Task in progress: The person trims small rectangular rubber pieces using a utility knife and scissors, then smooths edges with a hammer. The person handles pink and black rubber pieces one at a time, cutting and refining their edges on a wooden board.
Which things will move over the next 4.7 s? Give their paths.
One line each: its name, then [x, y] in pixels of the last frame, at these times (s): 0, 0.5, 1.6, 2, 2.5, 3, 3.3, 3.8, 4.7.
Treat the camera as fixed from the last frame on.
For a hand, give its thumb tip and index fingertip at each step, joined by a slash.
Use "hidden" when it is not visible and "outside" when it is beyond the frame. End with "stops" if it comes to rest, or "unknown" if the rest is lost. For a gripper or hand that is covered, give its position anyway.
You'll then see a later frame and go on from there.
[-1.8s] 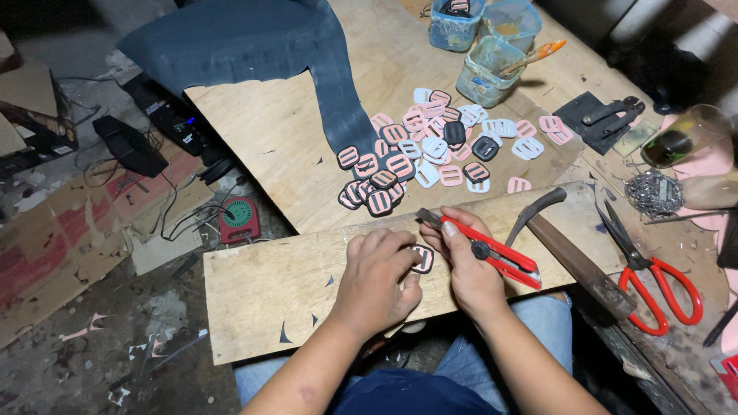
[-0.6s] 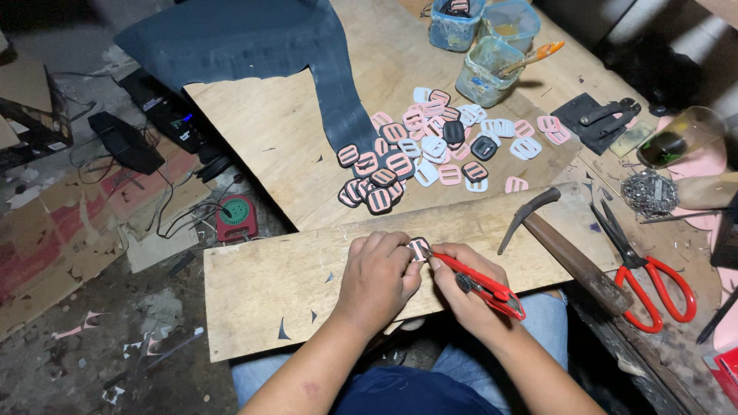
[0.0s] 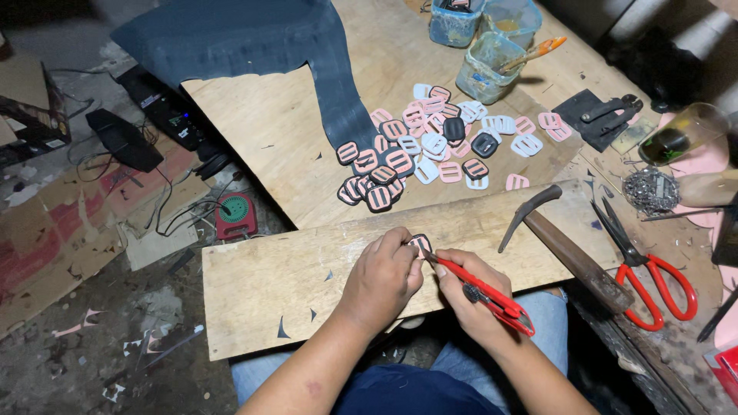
red utility knife: [480, 290] [498, 249] [490, 253] [490, 252] [493, 251] [493, 251] [494, 250] [477, 260] [476, 271]
pink and black rubber piece: [419, 246] [401, 206] hidden hidden hidden hidden hidden hidden hidden
pink and black rubber piece: [453, 129] [453, 129] hidden hidden [422, 244] [420, 246] stops
left hand: [418, 266]/[414, 251] [389, 214]/[395, 204] [450, 142]/[453, 135] [460, 143]/[466, 135] [420, 267]/[420, 249] [414, 268]/[415, 239] [419, 261]/[417, 243] [414, 261]/[411, 245] [414, 260]/[412, 244]
right hand: [441, 268]/[440, 256] [465, 231]/[459, 220] [457, 235]/[453, 225] [458, 234]/[453, 224] [459, 233]/[455, 222] [458, 235]/[454, 223] [459, 235]/[455, 223] [439, 248]/[438, 233] [436, 254]/[435, 241]

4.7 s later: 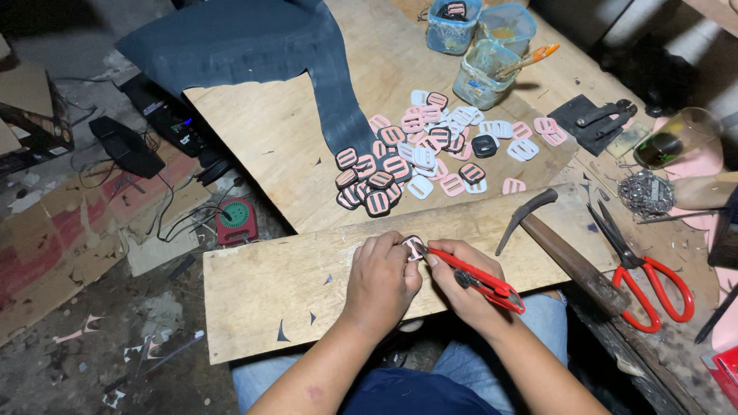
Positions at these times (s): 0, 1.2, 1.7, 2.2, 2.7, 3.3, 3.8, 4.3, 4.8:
red utility knife: [473, 276] [495, 286] [486, 252] [496, 264] [476, 270] [470, 274] [474, 281] [485, 277] [497, 254]
left hand: [411, 265]/[409, 249] [420, 268]/[410, 257] [415, 269]/[411, 248] [416, 266]/[415, 256] [416, 264]/[412, 250] [415, 265]/[411, 250] [418, 268]/[417, 248] [417, 265]/[414, 249] [383, 177]/[379, 171]
right hand: [433, 259]/[432, 246] [457, 265]/[456, 247] [455, 234]/[443, 219] [459, 244]/[454, 230] [437, 255]/[436, 237] [433, 254]/[434, 239] [435, 260]/[436, 245] [449, 258]/[449, 244] [464, 236]/[457, 225]

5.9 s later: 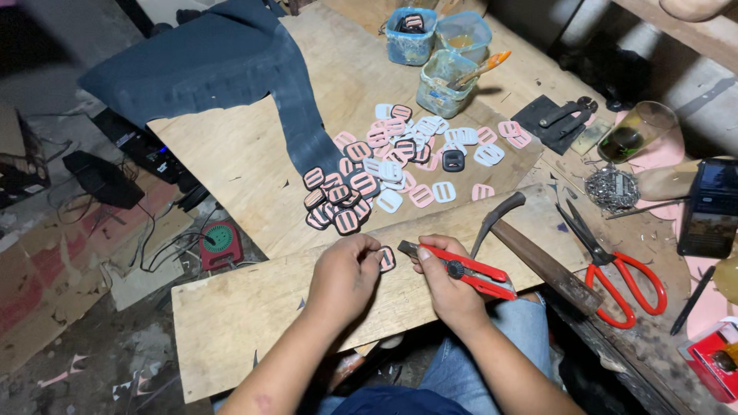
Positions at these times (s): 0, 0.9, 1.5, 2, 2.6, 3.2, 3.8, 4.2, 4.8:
red utility knife: [459, 267] [435, 279] [442, 294] [458, 267] [462, 263] [446, 289] [455, 296] [462, 295] [469, 269]
pink and black rubber piece: [384, 258] [381, 263] [383, 262] [383, 261] [394, 273] [389, 268] [395, 266] [393, 264] hidden
left hand: [381, 252]/[376, 245] [381, 278]/[378, 268] [384, 280]/[378, 264] [377, 276]/[374, 255] [389, 291]/[389, 276] [389, 285]/[384, 269] [391, 291]/[393, 270] [392, 282]/[392, 263] [380, 179]/[382, 176]
right hand: [424, 254]/[422, 243] [398, 266]/[399, 252] [406, 280]/[405, 267] [425, 250]/[418, 235] [427, 244]/[425, 229] [407, 272]/[408, 257] [414, 280]/[414, 264] [425, 279]/[425, 263] [435, 254]/[430, 244]

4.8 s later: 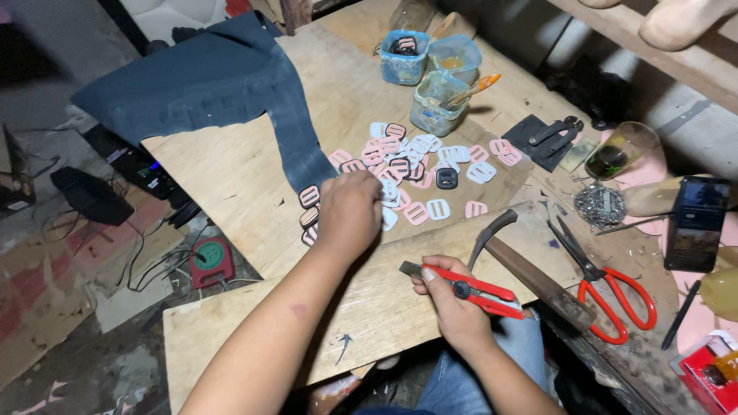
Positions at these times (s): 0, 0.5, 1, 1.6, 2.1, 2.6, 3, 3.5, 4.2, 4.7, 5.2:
red utility knife: [465, 288] [462, 293] [464, 287] [463, 289] [460, 279] [412, 239] [413, 227] [452, 270] [460, 259] [460, 257] [438, 284]
pink and black rubber piece: [446, 178] [418, 222] [383, 276] [380, 273] [361, 265] [364, 263] [370, 271] [418, 192] stops
pink and black rubber piece: [399, 168] [399, 168] [399, 168] [399, 168] [399, 168] [399, 168] [399, 168] [399, 168] [388, 227] [380, 277] [376, 278]
left hand: [375, 199]/[378, 196] [443, 182]/[451, 174] [371, 298]/[378, 282] [375, 290]/[371, 274] [348, 277]/[351, 256] [350, 279]/[352, 258] [354, 286]/[362, 273] [384, 243]/[389, 228] [404, 168]/[412, 156] [377, 285]/[375, 276] [372, 297]/[368, 286]
right hand: [431, 273]/[425, 263] [429, 276]/[424, 266] [429, 274]/[425, 263] [428, 275]/[425, 263] [423, 268]/[423, 254] [425, 224]/[413, 208] [437, 207]/[427, 194] [422, 245]/[432, 236] [430, 238]/[434, 233] [430, 242]/[430, 232] [399, 278]/[399, 262]

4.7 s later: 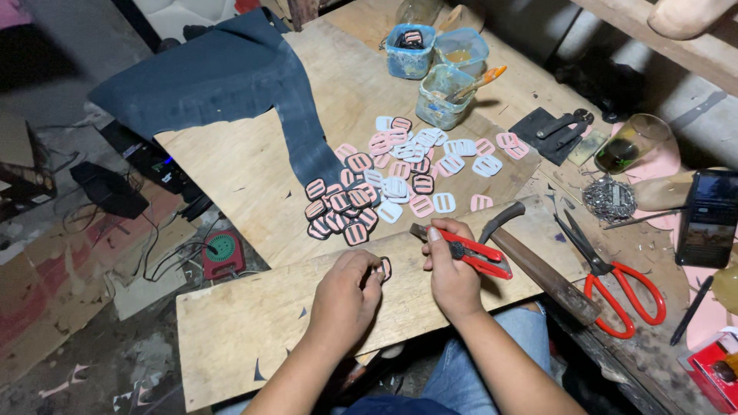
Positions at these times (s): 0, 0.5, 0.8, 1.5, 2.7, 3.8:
red utility knife: [462, 249] [439, 275] [434, 279] [432, 283] [456, 264] [445, 289]
left hand: [378, 275]/[377, 266] [373, 287]/[369, 276] [373, 287]/[369, 276] [374, 289]/[372, 279] [376, 295]/[381, 274] [385, 293]/[382, 279]
right hand: [432, 234]/[432, 224] [400, 269]/[401, 254] [397, 271]/[398, 253] [392, 278]/[394, 269] [419, 249]/[417, 235] [403, 277]/[404, 264]

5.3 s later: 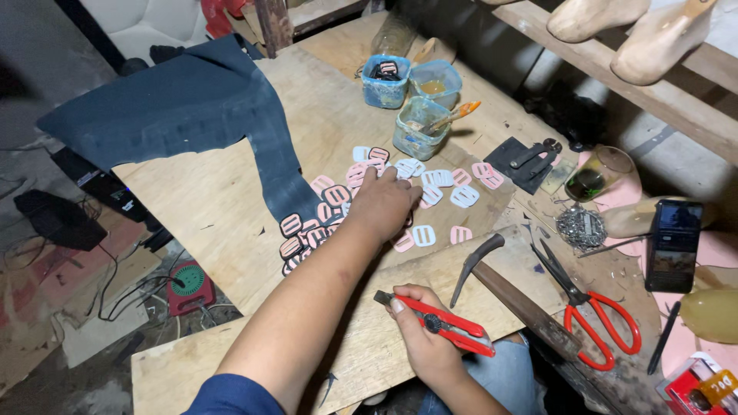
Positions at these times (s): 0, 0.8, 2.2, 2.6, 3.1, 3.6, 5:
red utility knife: [436, 323] [431, 321] [423, 327] [423, 338] [430, 356] [442, 314] [430, 331]
left hand: [404, 211]/[412, 200] [399, 197]/[403, 194] [360, 337]/[354, 324] [363, 337]/[357, 323] [365, 339]/[360, 321] [364, 340]/[359, 326] [370, 326]/[367, 311]
right hand: [398, 305]/[397, 291] [393, 305]/[393, 294] [380, 316]/[381, 299] [381, 326]/[382, 312] [387, 339]/[386, 321] [405, 295]/[395, 279] [391, 313]/[392, 299]

